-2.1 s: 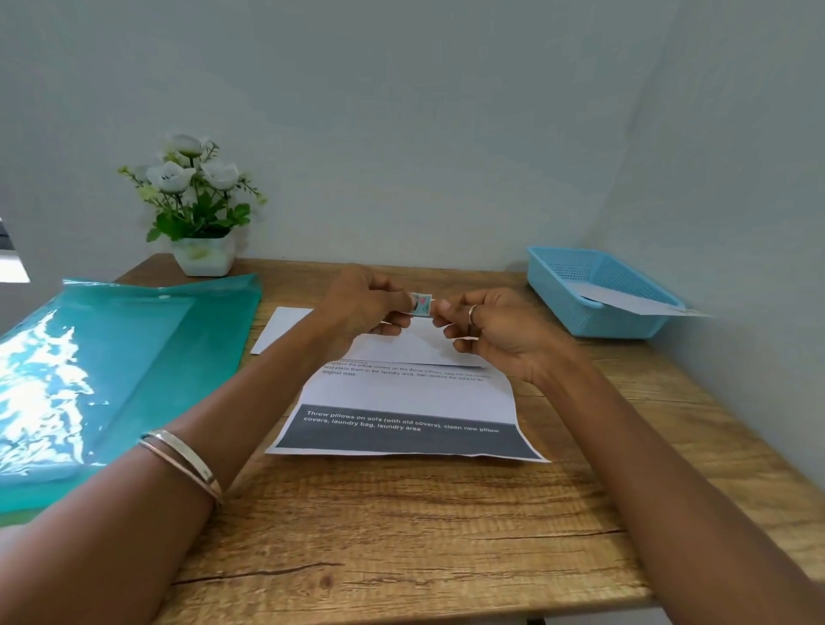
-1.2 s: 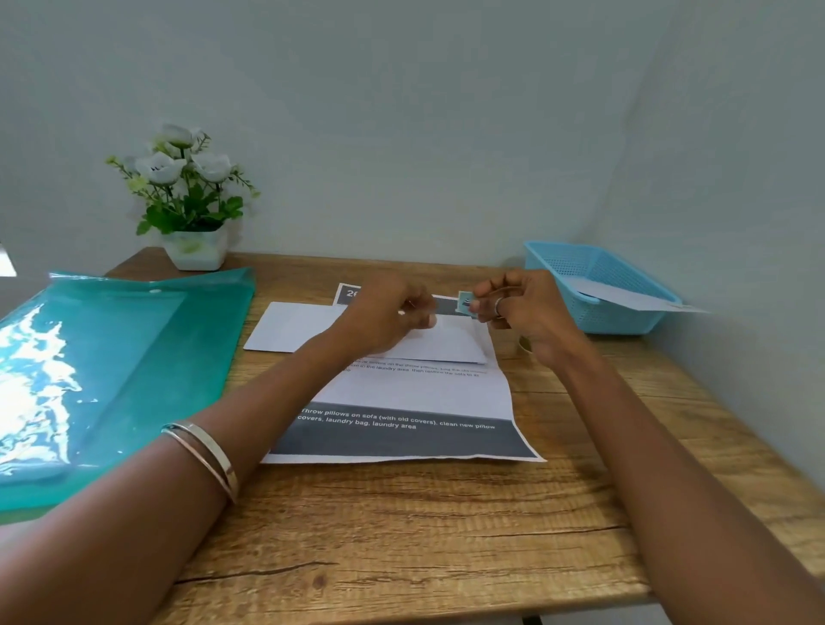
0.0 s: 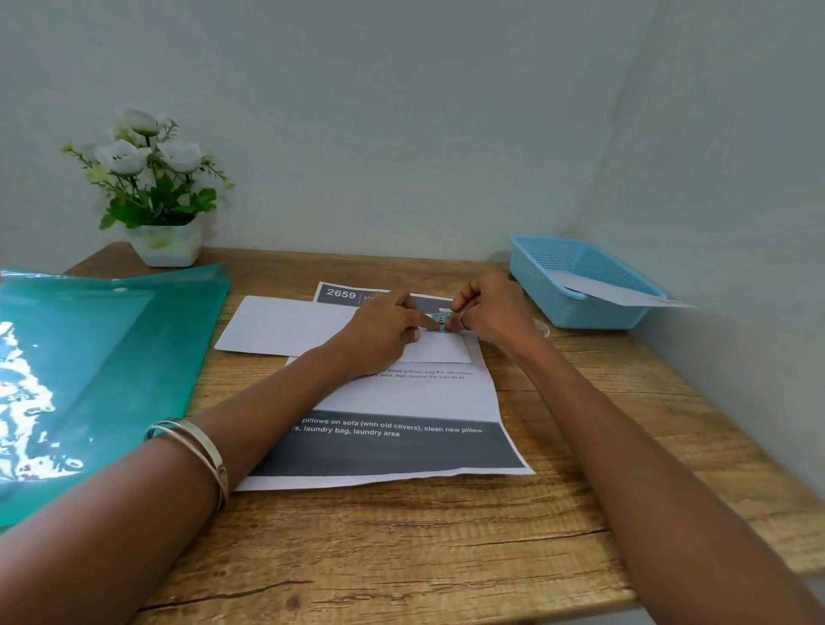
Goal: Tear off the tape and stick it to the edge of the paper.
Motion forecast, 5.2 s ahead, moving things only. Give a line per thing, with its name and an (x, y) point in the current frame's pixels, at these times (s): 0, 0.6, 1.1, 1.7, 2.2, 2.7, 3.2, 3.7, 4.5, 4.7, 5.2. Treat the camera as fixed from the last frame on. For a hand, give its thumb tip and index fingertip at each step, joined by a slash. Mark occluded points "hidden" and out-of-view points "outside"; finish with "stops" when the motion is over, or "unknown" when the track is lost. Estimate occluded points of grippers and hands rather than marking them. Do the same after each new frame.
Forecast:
small teal stamp: (442, 318) (441, 319) (441, 323) (441, 323) (441, 323) (441, 323) (441, 323) (440, 323) (487, 265) (540, 233) hidden
white envelope with stamp: (343, 330) (343, 330) (343, 330) (343, 330) (343, 330) (343, 330) (343, 330) (347, 335) (376, 263) (426, 198) (675, 256)
left hand: (413, 327)/(436, 318) (413, 329)/(438, 322) (410, 327)/(435, 321) (413, 328)/(434, 320) (412, 326)/(433, 321) (413, 326)/(433, 320) (386, 313)/(405, 296) (308, 383)/(316, 301) (275, 230)/(255, 193) (306, 187)/(308, 186) (572, 250)/(573, 251)
right hand: (449, 323)/(450, 314) (430, 312)/(454, 316) (466, 300)/(453, 298) (470, 325)/(432, 306) (460, 333)/(438, 311) (469, 327)/(434, 308) (472, 299)/(461, 297) (419, 352)/(419, 305) (477, 274)/(481, 250) (528, 240)/(537, 218) (732, 258)/(747, 263)

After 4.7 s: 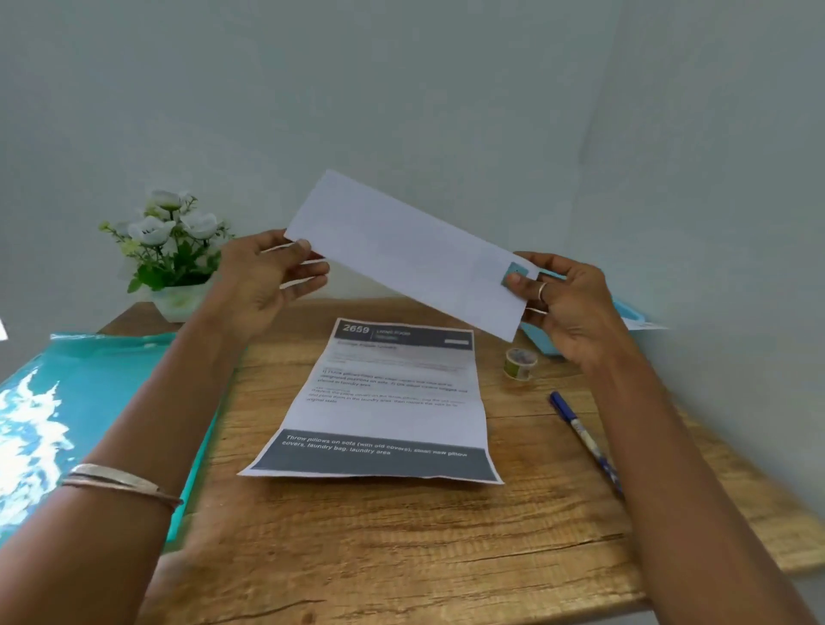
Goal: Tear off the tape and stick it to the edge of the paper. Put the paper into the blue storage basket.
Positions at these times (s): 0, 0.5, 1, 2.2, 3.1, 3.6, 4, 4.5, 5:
white envelope with stamp: (410, 253) (626, 287) (601, 308) (598, 316) stops
printed paper sheet: (392, 389) (392, 389) (392, 389) (383, 388) (367, 402) (367, 410) (371, 409) (363, 413) (361, 409)
left hand: (310, 247)/(311, 245) (546, 285)/(548, 286) (534, 322)/(539, 322) (320, 344)/(320, 351) (298, 359)/(298, 351) (335, 372)/(346, 355) (337, 375)/(344, 358) (335, 372)/(343, 355) (334, 322)/(340, 362)
right hand: (505, 279)/(512, 260) (689, 284)/(705, 287) (664, 287)/(657, 314) (423, 350)/(441, 337) (433, 356)/(407, 345) (385, 370)/(390, 359) (416, 378)/(413, 357) (408, 506)/(349, 434) (388, 384)/(375, 353)

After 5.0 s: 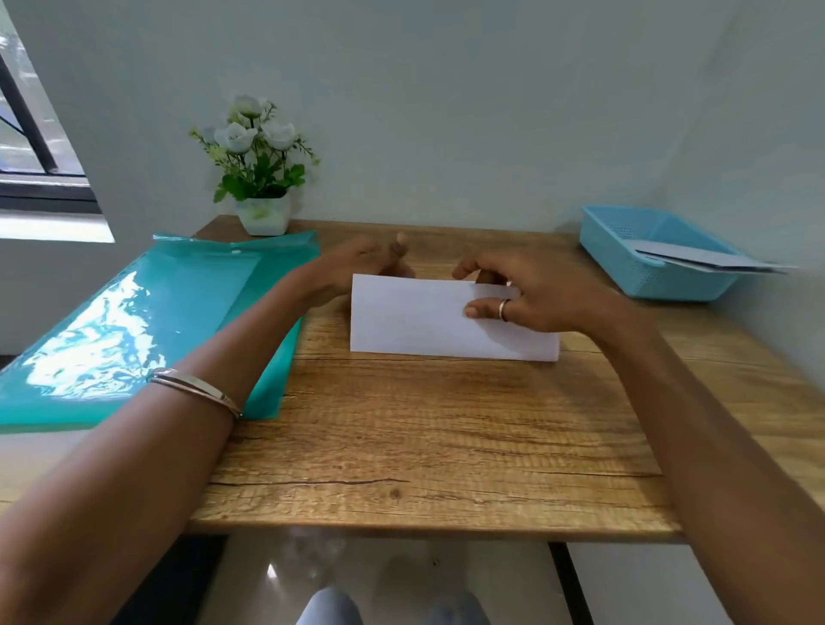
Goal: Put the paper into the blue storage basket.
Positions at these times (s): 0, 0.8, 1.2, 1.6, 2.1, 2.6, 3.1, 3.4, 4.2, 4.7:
printed paper sheet: (451, 317) (443, 324) (453, 322) (446, 312) (442, 302) (442, 288) (443, 277) (443, 276) (448, 289) (454, 289)
left hand: (413, 239)/(413, 283) (416, 343)/(433, 290) (416, 345)/(433, 292) (420, 323)/(421, 286) (412, 302)/(412, 275) (407, 297)/(420, 293) (386, 212)/(396, 280) (393, 245)/(388, 245) (409, 292)/(418, 272) (409, 292)/(420, 271)
right hand: (465, 305)/(452, 275) (419, 351)/(426, 326) (530, 370)/(498, 314) (485, 357)/(468, 320) (478, 329)/(465, 309) (481, 321)/(461, 315) (482, 262)/(484, 245) (472, 262)/(483, 249) (447, 288)/(446, 272) (499, 287)/(500, 253)

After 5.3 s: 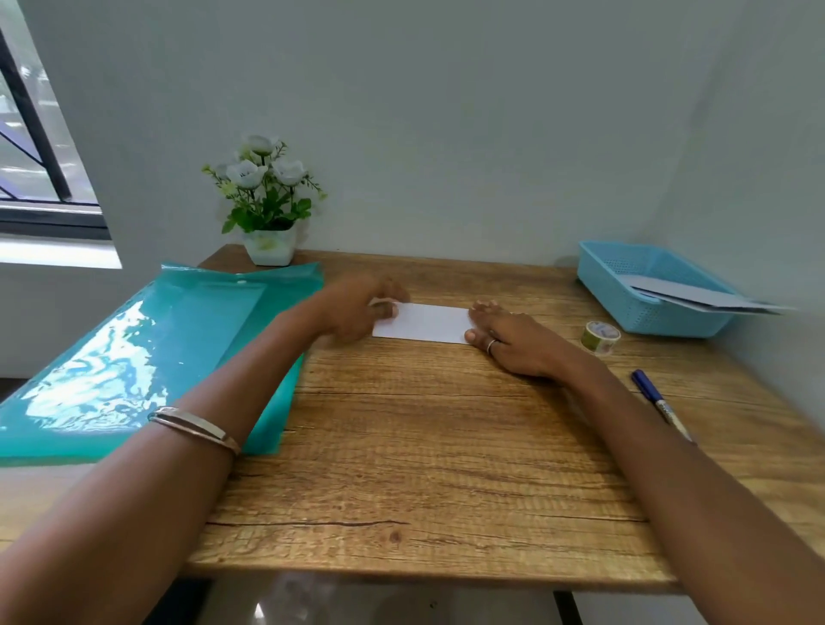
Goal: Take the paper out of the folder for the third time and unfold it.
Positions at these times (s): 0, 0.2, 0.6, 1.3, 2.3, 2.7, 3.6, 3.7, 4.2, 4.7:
plain white envelope: (178, 345) (178, 345) (178, 345) (178, 345) (188, 360) (193, 317) (280, 151) (319, 192) (413, 245) (384, 270)
teal plastic folder: (188, 350) (188, 350) (193, 363) (211, 362) (198, 377) (194, 372) (167, 364) stops
left hand: (395, 308)/(409, 295) (339, 265)/(337, 262) (200, 289)/(197, 294) (199, 281)/(192, 258) (210, 283)/(189, 268) (216, 292)/(188, 270) (169, 267)/(165, 270) (168, 232)/(167, 238) (485, 283)/(449, 184) (434, 315)/(440, 222)
right hand: (468, 333)/(469, 306) (466, 321)/(465, 305) (286, 286)/(271, 289) (258, 265)/(255, 272) (265, 283)/(258, 286) (259, 261)/(261, 245) (435, 88)/(441, 70) (466, 130)/(472, 112) (518, 223)/(526, 214) (474, 267)/(492, 254)

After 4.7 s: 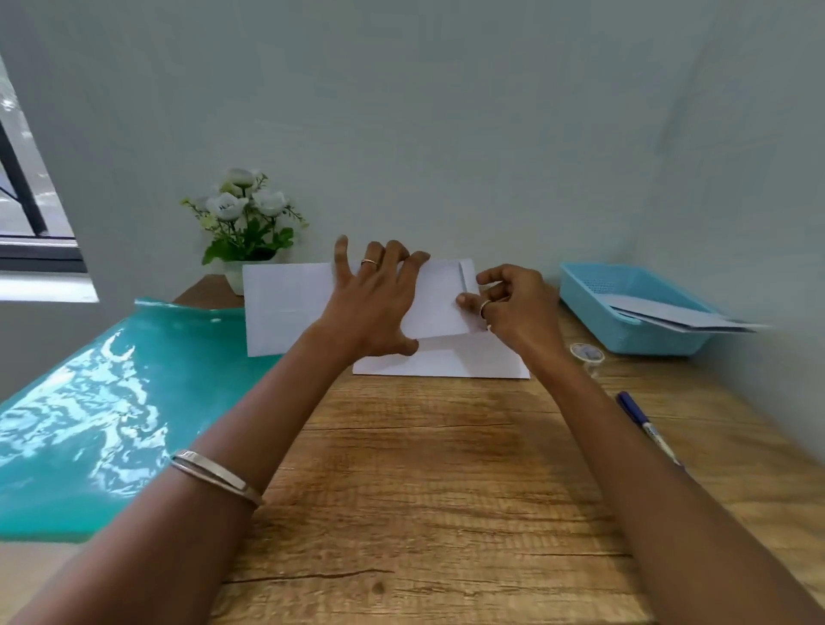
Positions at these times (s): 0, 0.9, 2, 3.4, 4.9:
printed paper sheet: (442, 357) (442, 357) (434, 352) (497, 315) hidden
plain white envelope: (363, 304) (368, 317) (303, 302) (307, 297) (356, 304)
left hand: (418, 343)/(421, 250) (411, 360)/(422, 264) (356, 327)/(357, 256) (368, 334)/(365, 245) (413, 338)/(404, 246)
right hand: (456, 293)/(474, 280) (462, 310)/(450, 292) (451, 373)/(451, 316) (508, 291)/(488, 262) (468, 253)/(465, 290)

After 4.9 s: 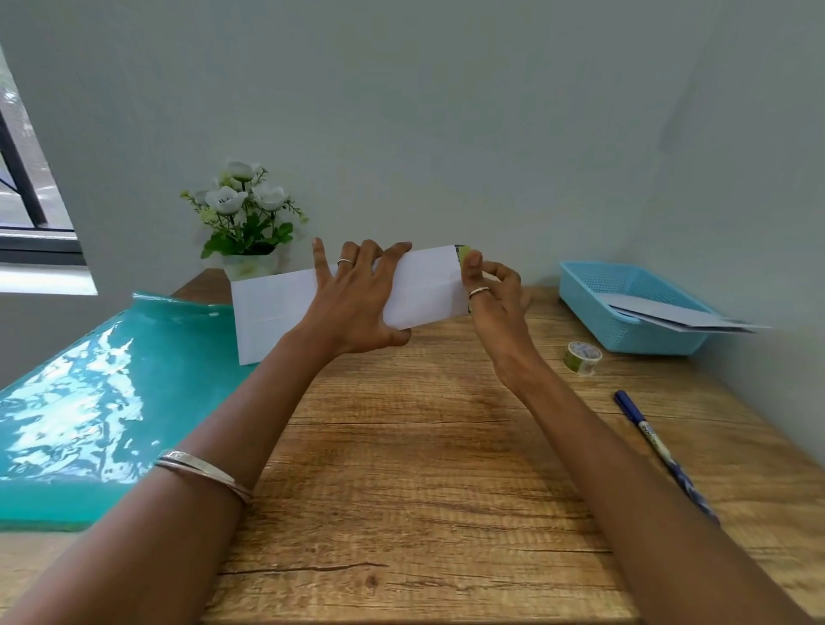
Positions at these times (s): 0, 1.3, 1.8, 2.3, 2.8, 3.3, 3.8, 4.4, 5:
plain white envelope: (353, 299) (439, 416) (435, 425) (429, 432) (414, 348) (362, 272) (391, 221) (426, 339) (416, 362)
left hand: (411, 334)/(403, 242) (430, 304)/(437, 291) (419, 319)/(416, 310) (424, 338)/(426, 336) (444, 222)/(460, 262) (399, 197)/(390, 206) (326, 155)/(330, 155) (328, 319)/(322, 312) (335, 315)/(334, 301)
right hand: (466, 249)/(463, 286) (455, 294)/(446, 291) (445, 325)/(452, 315) (445, 342)/(451, 327) (481, 213)/(497, 194) (364, 257)/(372, 230) (450, 262)/(431, 295) (485, 349)/(503, 334) (533, 333)/(537, 313)

